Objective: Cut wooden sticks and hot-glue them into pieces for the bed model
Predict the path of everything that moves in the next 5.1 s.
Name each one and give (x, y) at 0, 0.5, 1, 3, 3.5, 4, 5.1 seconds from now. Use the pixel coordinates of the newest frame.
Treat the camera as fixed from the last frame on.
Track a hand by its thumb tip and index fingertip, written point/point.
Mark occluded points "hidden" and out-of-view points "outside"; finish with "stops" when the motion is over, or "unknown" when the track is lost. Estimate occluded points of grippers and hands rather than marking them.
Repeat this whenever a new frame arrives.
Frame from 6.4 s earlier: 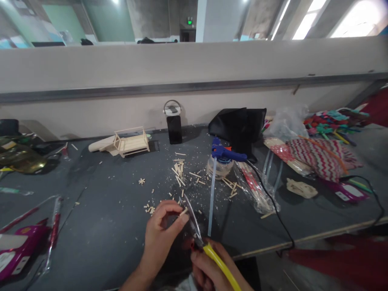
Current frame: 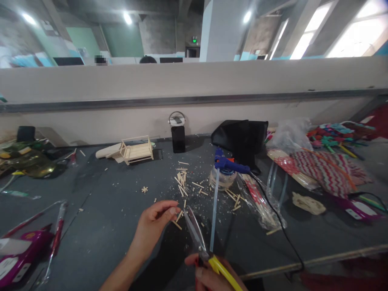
left hand: (178, 209)/(179, 205) (174, 208)/(173, 203) (183, 211)/(181, 213) (181, 214)/(186, 199) (181, 213)/(186, 208) (178, 207)/(177, 206) (181, 220)/(191, 219)

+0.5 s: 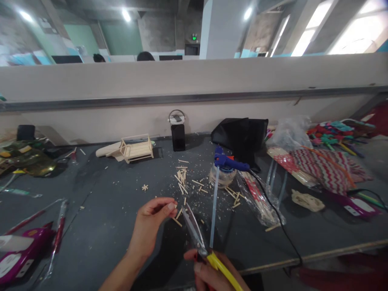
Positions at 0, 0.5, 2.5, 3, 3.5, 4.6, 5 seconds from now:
short wooden stick piece: (178, 208) (184, 211) (179, 205) (182, 207) (180, 206) (184, 215) (187, 221)
left hand: (175, 205)/(173, 200) (183, 208)/(181, 210) (181, 211)/(186, 197) (181, 210)/(186, 205) (178, 204)/(177, 203) (181, 216)/(191, 215) (186, 223)/(195, 220)

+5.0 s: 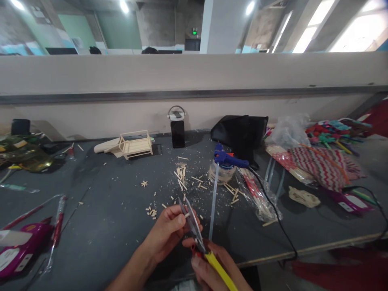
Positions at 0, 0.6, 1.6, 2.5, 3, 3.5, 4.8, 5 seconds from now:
scissors with yellow and red handles: (204, 252) (204, 265) (203, 263) hidden hidden hidden (204, 239) (203, 240)
short wooden stick piece: (187, 216) (184, 230) (183, 231) hidden hidden (193, 226) (177, 204) (180, 206)
left hand: (185, 218)/(194, 215) (180, 240)/(191, 228) (181, 241)/(191, 231) (190, 220)/(196, 221) (197, 226)/(203, 231) (194, 221)/(196, 220) (179, 201)/(182, 206) (180, 205)/(182, 202)
right hand: (196, 256)/(185, 246) (194, 269)/(186, 257) (189, 265)/(191, 268) unknown

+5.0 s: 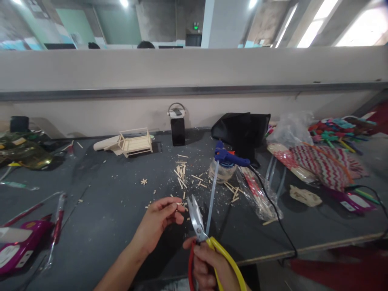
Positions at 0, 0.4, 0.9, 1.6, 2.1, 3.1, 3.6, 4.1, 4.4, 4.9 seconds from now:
scissors with yellow and red handles: (202, 238) (200, 244) (200, 248) (199, 255) (200, 261) (202, 254) (202, 252) (202, 249) (202, 239) (246, 247)
short wooden stick piece: (179, 205) (181, 204) (185, 210) (180, 208) (179, 219) hidden hidden hidden (178, 208) hidden
left hand: (179, 203)/(182, 201) (181, 205)/(179, 202) (184, 210)/(183, 210) (175, 209)/(184, 199) (178, 217)/(187, 218) (191, 223)/(195, 225) (192, 223)/(195, 227) (195, 226)/(198, 230) (177, 209)/(179, 206) (172, 201)/(179, 197)
right hand: (194, 245)/(187, 246) (192, 248)/(185, 247) (191, 251)/(186, 250) (189, 254)/(183, 251) (186, 262)/(181, 253) (193, 258)/(184, 261) unknown

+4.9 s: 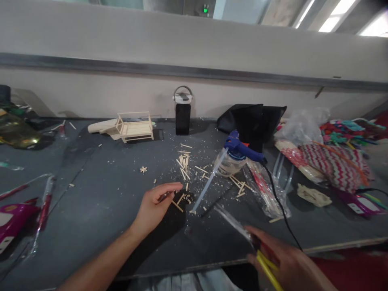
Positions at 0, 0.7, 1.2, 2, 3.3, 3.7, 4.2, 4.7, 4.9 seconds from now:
scissors with yellow and red handles: (255, 245) (238, 205) (227, 196) stops
blue hot glue gun: (240, 148) (240, 148) (240, 148) (238, 147) (256, 142) (212, 175) (214, 185) (207, 190) (207, 189)
left hand: (174, 191)/(182, 188) (179, 193)/(184, 195) (192, 202)/(192, 207) (164, 170)/(159, 176) (152, 169)/(152, 168) (162, 175)/(160, 168) (185, 196)/(181, 176) (187, 201)/(183, 176) (187, 200)/(184, 178)
right hand: (254, 251)/(246, 231) (240, 211)/(235, 197) (220, 204)/(213, 198) (251, 154)/(248, 144) (247, 152)/(234, 154) (210, 181)/(199, 185) (191, 198)/(193, 191) (187, 199)/(189, 196) (187, 196)/(190, 196)

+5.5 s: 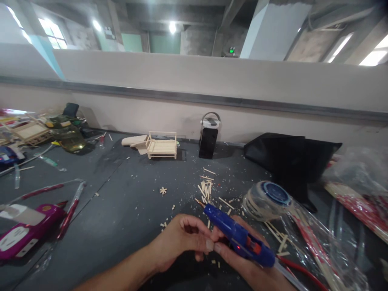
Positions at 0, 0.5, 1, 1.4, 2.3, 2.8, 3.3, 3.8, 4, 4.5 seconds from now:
blue hot glue gun: (238, 235) (242, 229) (242, 228) (240, 229) stops
left hand: (216, 247)/(212, 242) (209, 229)/(204, 227) (194, 209)/(194, 206) stops
right hand: (216, 242)/(217, 240) (220, 235)/(220, 232) (230, 236)/(224, 240) (228, 240)/(224, 241) (226, 238)/(226, 242) (226, 240)/(227, 245) (226, 240)/(228, 247) (226, 239)/(227, 243) stops

